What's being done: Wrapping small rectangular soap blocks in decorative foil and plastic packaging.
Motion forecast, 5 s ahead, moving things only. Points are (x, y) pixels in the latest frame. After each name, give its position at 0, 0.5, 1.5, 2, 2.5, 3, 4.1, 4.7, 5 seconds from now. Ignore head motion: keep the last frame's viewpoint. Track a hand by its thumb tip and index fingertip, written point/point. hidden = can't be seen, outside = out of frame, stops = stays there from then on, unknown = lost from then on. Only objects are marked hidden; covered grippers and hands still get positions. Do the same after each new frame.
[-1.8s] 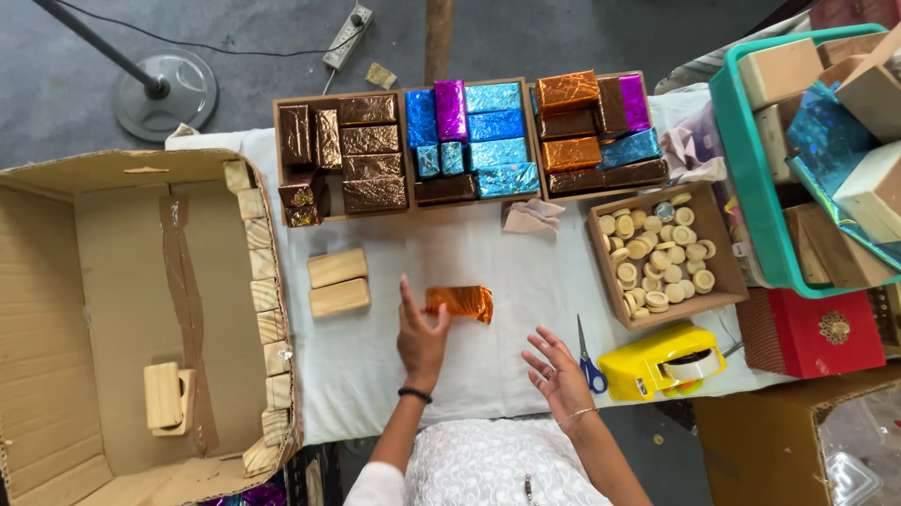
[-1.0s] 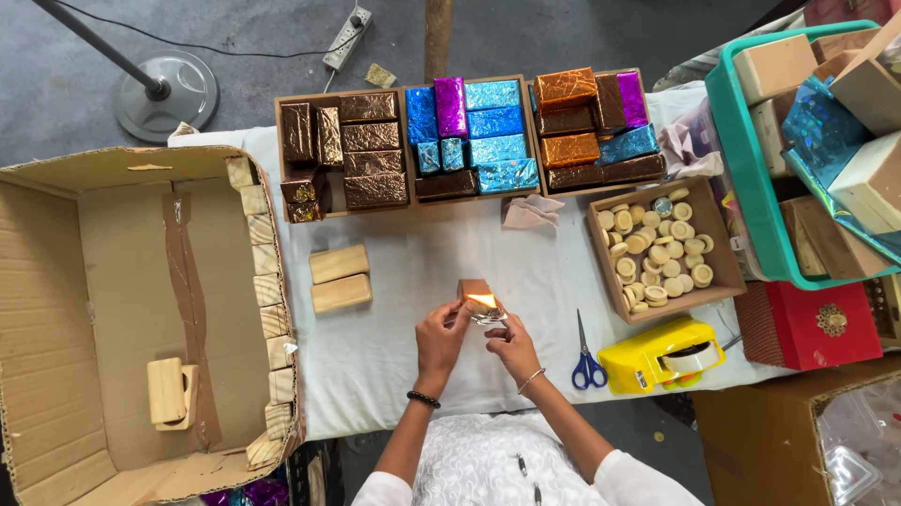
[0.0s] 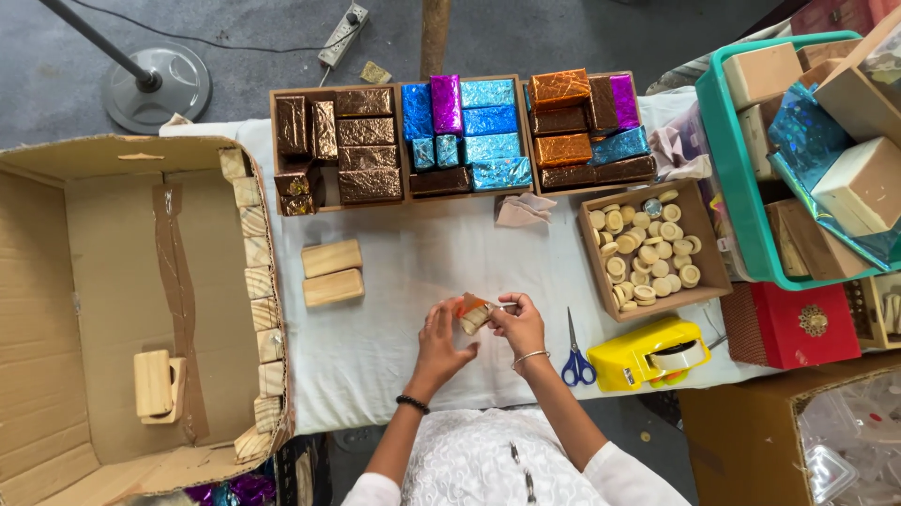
left hand: (476, 343)/(458, 299) (472, 319)/(463, 294) (471, 324)/(463, 299) (468, 319)/(462, 294) (471, 311)/(464, 287) (464, 301)/(465, 291) (454, 301)/(450, 305) (436, 294)/(445, 305) (436, 304)/(437, 287)
right hand: (494, 310)/(501, 299) (488, 318)/(485, 308) (468, 305)/(461, 301) (483, 291)/(492, 289) (478, 317)/(474, 275) (470, 299)/(469, 287) (466, 301)/(485, 273) (465, 311)/(467, 301) (463, 313)/(466, 304)

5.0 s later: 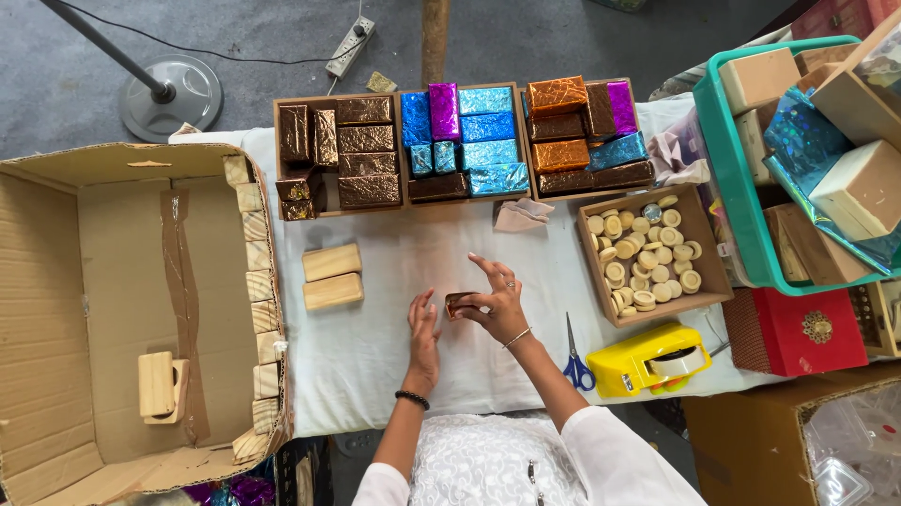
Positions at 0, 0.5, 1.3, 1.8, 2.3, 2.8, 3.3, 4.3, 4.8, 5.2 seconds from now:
left hand: (430, 306)/(432, 289) (444, 307)/(452, 291) (460, 305)/(454, 295) (461, 303)/(456, 296) stops
right hand: (457, 315)/(460, 306) (458, 319)/(459, 305) (473, 299)/(484, 299) (476, 311)/(477, 297) (482, 299)/(487, 296) (478, 300)/(494, 290) (484, 301)/(489, 298) (482, 300)/(488, 299) (481, 314)/(478, 300) (481, 299)/(484, 286)

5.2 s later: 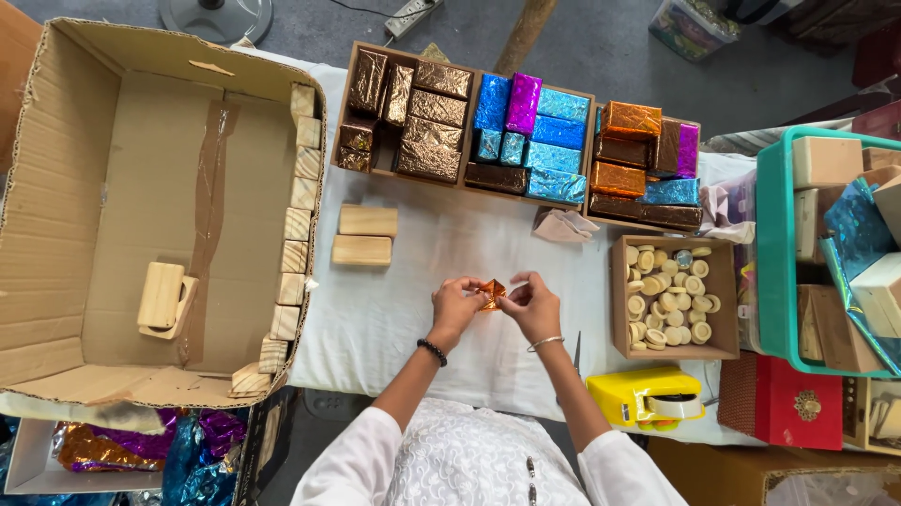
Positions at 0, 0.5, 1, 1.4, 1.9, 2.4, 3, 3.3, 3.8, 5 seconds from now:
left hand: (485, 295)/(483, 287) (486, 304)/(486, 296) (483, 317)/(486, 299) (479, 317)/(483, 302) (477, 312)/(484, 297) (481, 311)/(486, 295) (480, 310)/(484, 296) (481, 314)/(487, 298) (473, 315)/(477, 299) (472, 300)/(492, 289)
right hand: (501, 296)/(508, 284) (504, 301)/(499, 296) (511, 304)/(499, 294) (541, 340)/(525, 324) (631, 424)/(625, 418) (643, 424)/(642, 421) (603, 417)/(613, 433) (611, 420)/(639, 438) (523, 340)/(526, 316) (507, 326)/(536, 320)

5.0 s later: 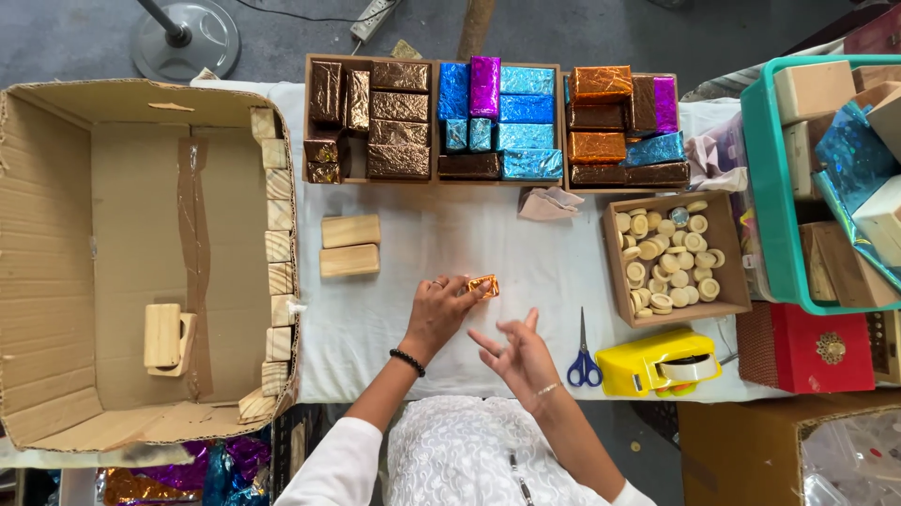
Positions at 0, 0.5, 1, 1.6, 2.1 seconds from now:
orange foil-wrapped block: (481, 287) (485, 284) (485, 284) (484, 328) (473, 337)
left hand: (470, 299)/(487, 285) (475, 297)/(490, 283) (480, 299)/(489, 282) (457, 332)/(453, 315) (474, 327)/(474, 316)
right hand: (506, 320)/(538, 307) (501, 330)/(519, 278) (502, 338)/(500, 284) (527, 328)/(512, 323) (479, 355)/(489, 313)

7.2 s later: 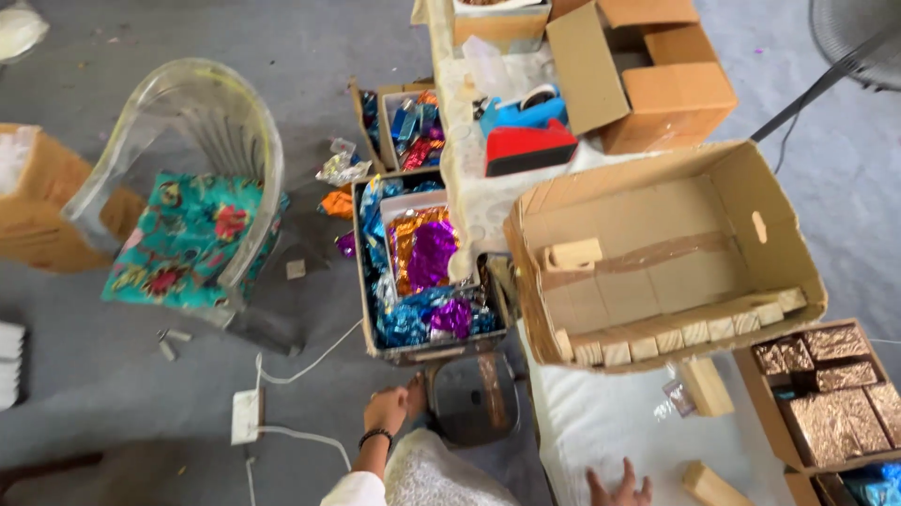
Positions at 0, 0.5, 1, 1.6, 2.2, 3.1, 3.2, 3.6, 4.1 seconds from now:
purple foil sheet with silver back: (432, 253) (432, 253) (432, 253) (426, 235) (423, 224) (414, 221) (410, 221) (404, 195) (412, 204)
left hand: (401, 398)/(404, 396) (423, 275)/(425, 272) (424, 279)/(417, 271) (418, 262)/(415, 262) (415, 254)/(415, 245) (396, 257)/(399, 249) (396, 257)/(395, 247) (389, 230)/(366, 219) (406, 252)/(390, 212)
right hand: (588, 469)/(632, 458) (556, 414)/(630, 410) (545, 433)/(619, 427) (535, 431)/(601, 433) (518, 415)/(582, 420) (434, 325)/(445, 304) (415, 296)/(417, 277) (384, 245)/(382, 238) (408, 235)/(412, 233)

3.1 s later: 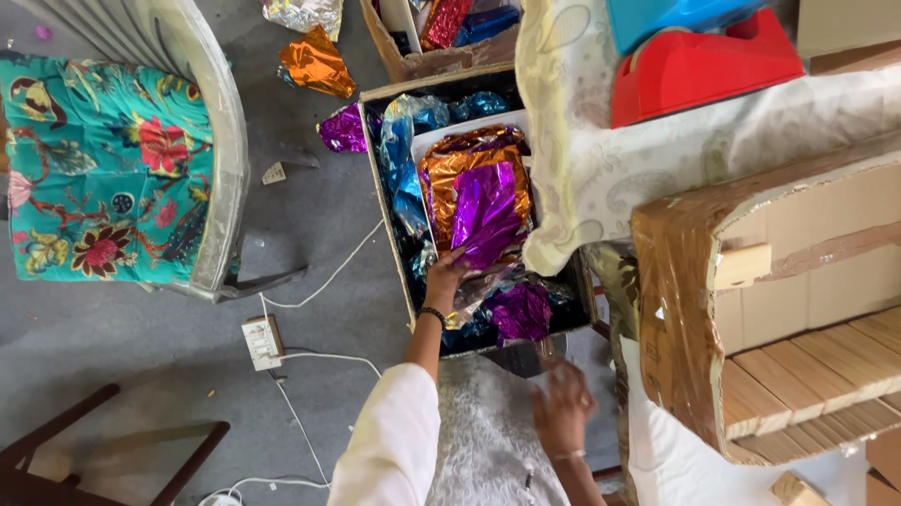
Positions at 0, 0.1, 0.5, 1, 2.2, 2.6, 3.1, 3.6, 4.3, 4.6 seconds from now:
purple foil sheet with silver back: (486, 214) (482, 218) (479, 198) (489, 206) (566, 386) (609, 445) outside outside outside outside
left hand: (466, 264)/(467, 249) (468, 268)/(463, 250) (463, 253)/(426, 228) (484, 273)/(460, 222) (497, 264)/(504, 246) (579, 417)/(582, 406) outside/(684, 500) (724, 503)/(717, 485) outside outside
right hand: (536, 387)/(548, 359) (512, 358)/(512, 333) (456, 269)/(451, 255) (486, 253)/(489, 242) (609, 449)/(617, 402) outside/(649, 454) outside outside outside outside

